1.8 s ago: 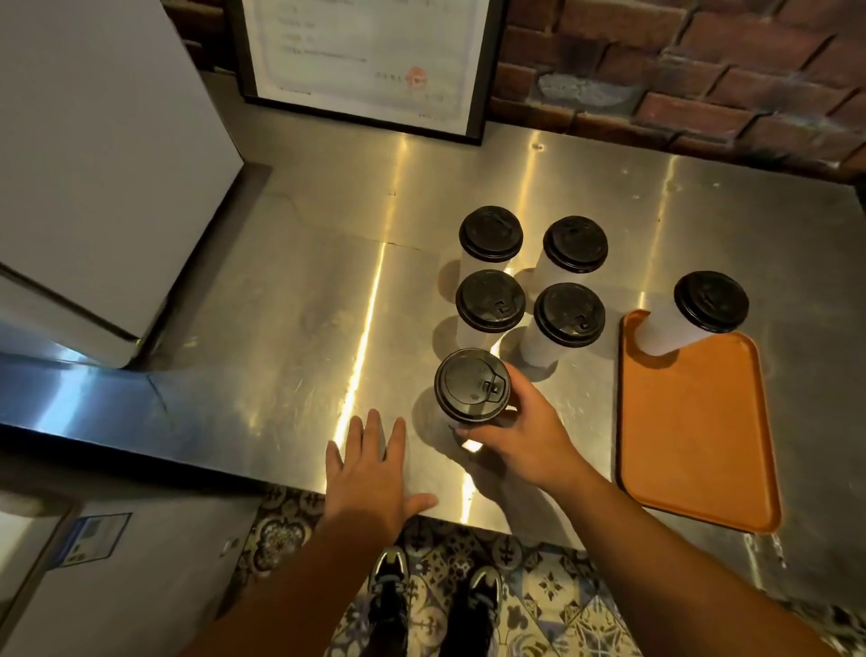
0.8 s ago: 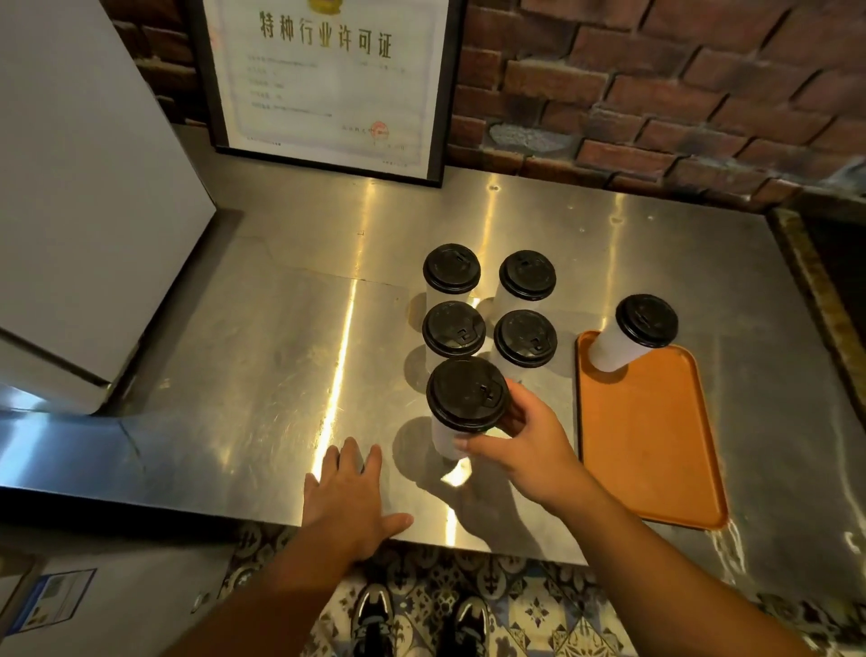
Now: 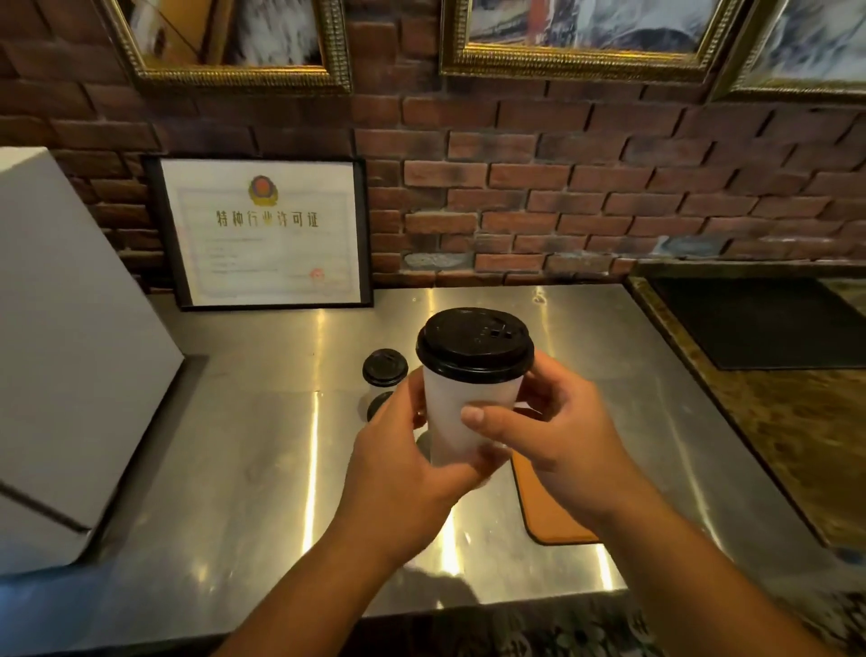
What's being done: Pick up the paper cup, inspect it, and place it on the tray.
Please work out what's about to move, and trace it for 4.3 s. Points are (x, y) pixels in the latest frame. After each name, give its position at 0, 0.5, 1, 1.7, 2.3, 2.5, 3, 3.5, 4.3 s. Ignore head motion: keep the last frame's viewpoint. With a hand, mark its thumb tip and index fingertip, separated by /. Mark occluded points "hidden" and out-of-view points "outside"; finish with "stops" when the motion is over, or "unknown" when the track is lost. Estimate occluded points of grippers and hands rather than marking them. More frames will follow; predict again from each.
white paper cup with black lid: (471, 386) (482, 410) (482, 417) (475, 416) (473, 413) (479, 407) (478, 408) (483, 410) (490, 410)
left hand: (507, 450)/(452, 368) (523, 481)/(462, 392) (530, 499)/(459, 384) (512, 473)/(458, 404) (495, 481)/(453, 410) (505, 479)/(460, 406) (521, 478)/(461, 375) (530, 484)/(460, 378) (539, 500)/(459, 377)
right hand: (469, 413)/(477, 348) (475, 458)/(487, 370) (474, 482)/(490, 369) (458, 486)/(483, 379) (451, 477)/(483, 375) (456, 472)/(488, 373) (462, 475)/(489, 369) (461, 468)/(495, 371) (479, 468)/(498, 370)

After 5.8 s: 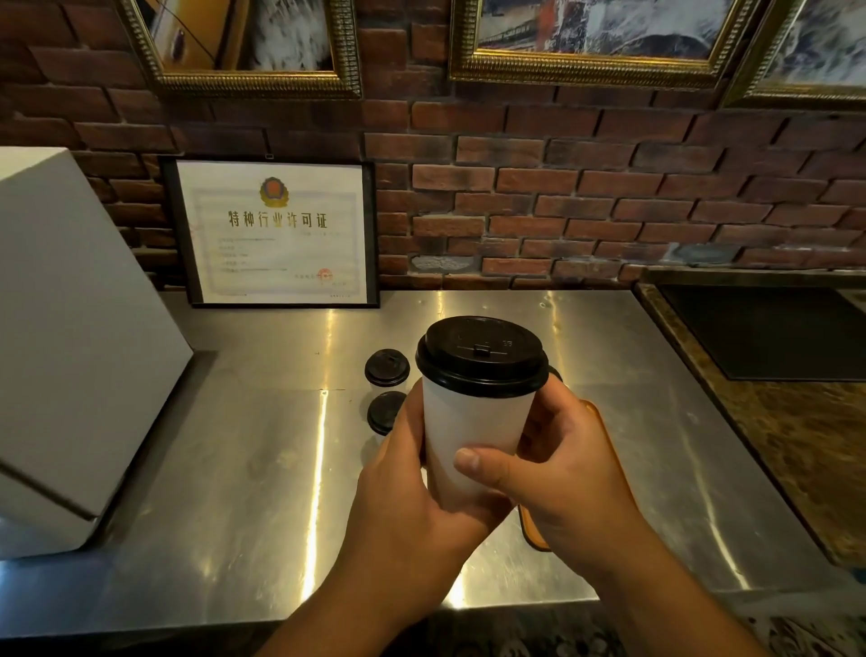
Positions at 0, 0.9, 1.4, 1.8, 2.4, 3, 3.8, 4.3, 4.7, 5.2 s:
left hand: (525, 499)/(446, 378) (519, 508)/(441, 389) (512, 496)/(445, 394) (507, 491)/(449, 398) (511, 493)/(451, 399) (521, 501)/(445, 388) (514, 521)/(444, 397) (517, 518)/(445, 398) (516, 515)/(444, 396) (519, 512)/(428, 388)
right hand: (450, 458)/(487, 368) (458, 469)/(484, 373) (452, 477)/(483, 374) (448, 475)/(481, 377) (448, 483)/(486, 378) (443, 489)/(483, 376) (447, 485)/(477, 379) (444, 477)/(479, 372) (447, 468)/(484, 365) (445, 463)/(487, 365)

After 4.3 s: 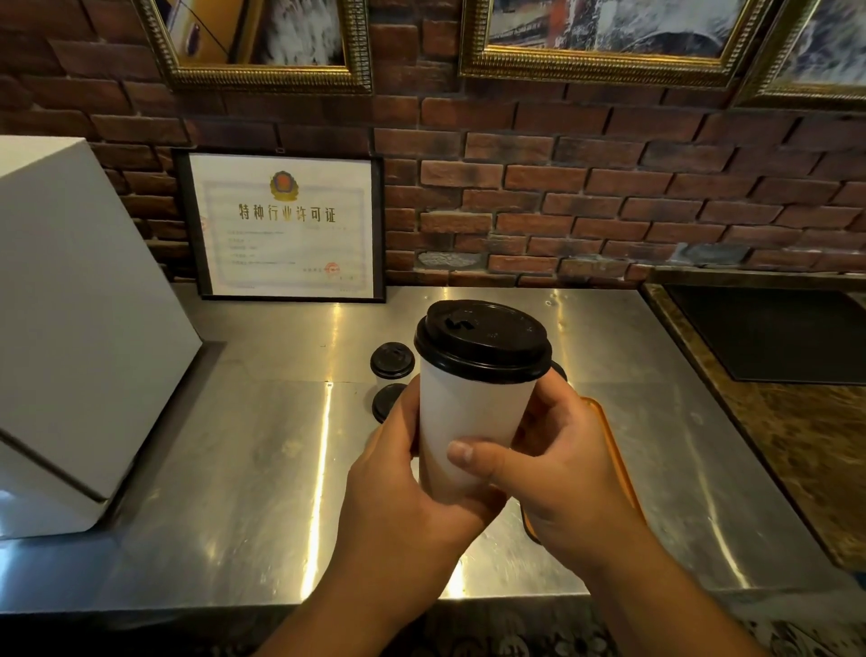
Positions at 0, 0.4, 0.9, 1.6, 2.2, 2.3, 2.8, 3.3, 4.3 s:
white paper cup with black lid: (475, 402) (476, 398) (476, 398) (473, 398) (484, 405) (483, 406) (488, 411) stops
left hand: (519, 499)/(450, 382) (518, 495)/(449, 380) (520, 492)/(434, 372) (521, 490)/(439, 382) (536, 508)/(447, 386) (540, 506)/(447, 386) (540, 506)/(458, 389) (536, 505)/(457, 389) (534, 493)/(458, 393)
right hand: (448, 457)/(483, 358) (450, 448)/(488, 351) (449, 444)/(492, 351) (456, 444)/(489, 355) (467, 448)/(506, 364) (465, 454)/(507, 366) (467, 467)/(503, 376) (458, 477)/(504, 378) (448, 487)/(505, 378)

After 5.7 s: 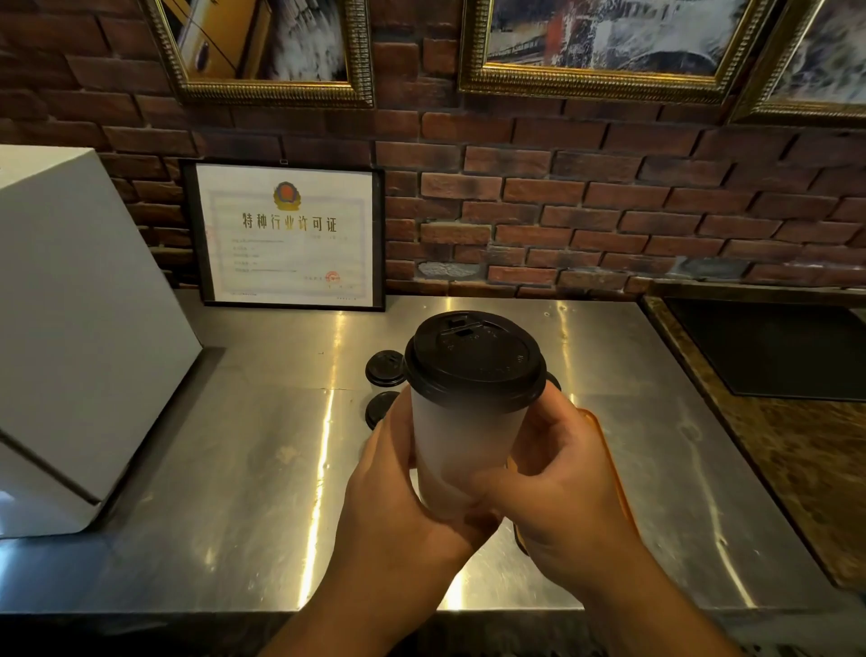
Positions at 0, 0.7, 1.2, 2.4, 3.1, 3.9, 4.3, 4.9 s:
left hand: (505, 509)/(439, 384) (513, 490)/(440, 382) (511, 502)/(446, 387) (511, 493)/(437, 383) (520, 507)/(445, 383) (521, 501)/(451, 388) (518, 496)/(442, 383) (516, 492)/(451, 383)
right hand: (437, 481)/(475, 380) (437, 480)/(477, 379) (448, 460)/(484, 368) (442, 463)/(490, 367) (454, 454)/(488, 368) (461, 443)/(489, 365) (454, 455)/(486, 367) (456, 468)/(490, 370)

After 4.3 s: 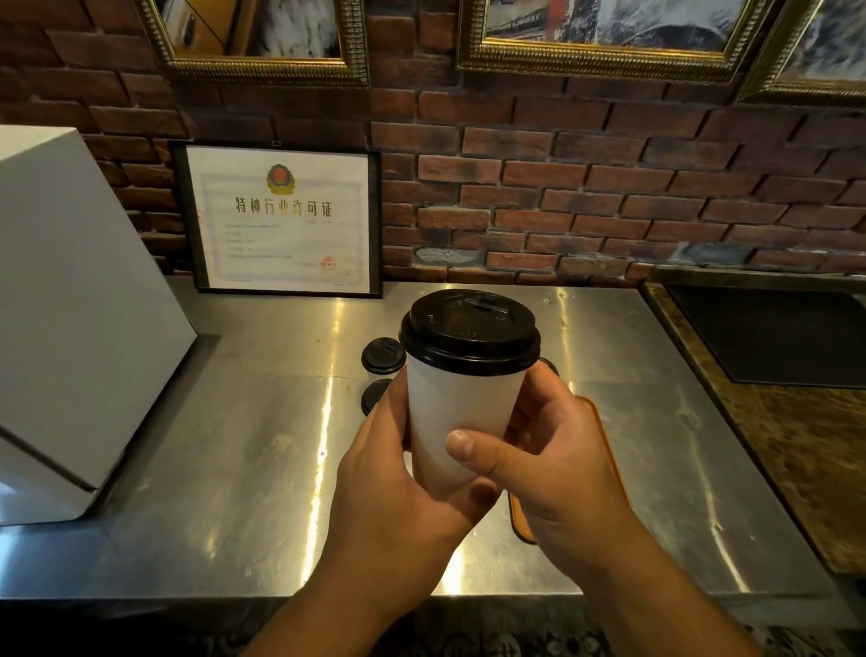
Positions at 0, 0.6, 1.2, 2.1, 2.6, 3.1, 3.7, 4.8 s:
white paper cup with black lid: (463, 393) (471, 395) (471, 398) (448, 406) (439, 411) (437, 411) (439, 416) (426, 415)
left hand: (511, 488)/(434, 371) (510, 484)/(445, 371) (517, 482)/(445, 379) (480, 504)/(423, 387) (470, 504)/(415, 383) (466, 499)/(410, 377) (476, 521)/(417, 388) (469, 522)/(386, 372)
right hand: (445, 446)/(481, 354) (448, 459)/(485, 358) (442, 468)/(485, 362) (420, 478)/(459, 371) (403, 477)/(454, 368) (405, 471)/(456, 366) (403, 480)/(456, 371) (404, 444)/(454, 350)

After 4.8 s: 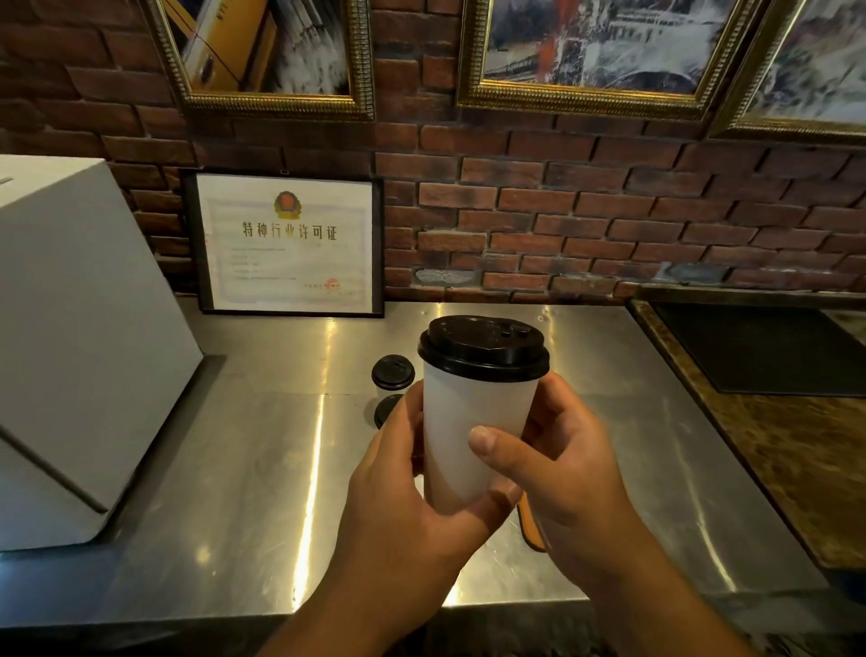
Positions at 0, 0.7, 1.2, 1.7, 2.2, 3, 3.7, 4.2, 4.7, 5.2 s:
white paper cup with black lid: (478, 413) (485, 408) (485, 407) (483, 400) (477, 403) (482, 396) (496, 409) (510, 388) (534, 398) (545, 403)
left hand: (524, 503)/(436, 378) (530, 495)/(445, 374) (529, 495)/(456, 377) (527, 478)/(458, 376) (523, 465)/(444, 368) (525, 459)/(456, 368) (539, 476)/(472, 377) (558, 458)/(476, 358) (573, 472)/(498, 370) (587, 455)/(514, 376)
right hand: (466, 436)/(495, 358) (484, 424)/(509, 353) (480, 430)/(507, 356) (474, 427)/(511, 346) (541, 375)/(505, 350) (538, 344)/(493, 322) (558, 308)/(459, 337) (554, 325)/(534, 294) (546, 377)/(580, 295) (544, 432)/(545, 369)

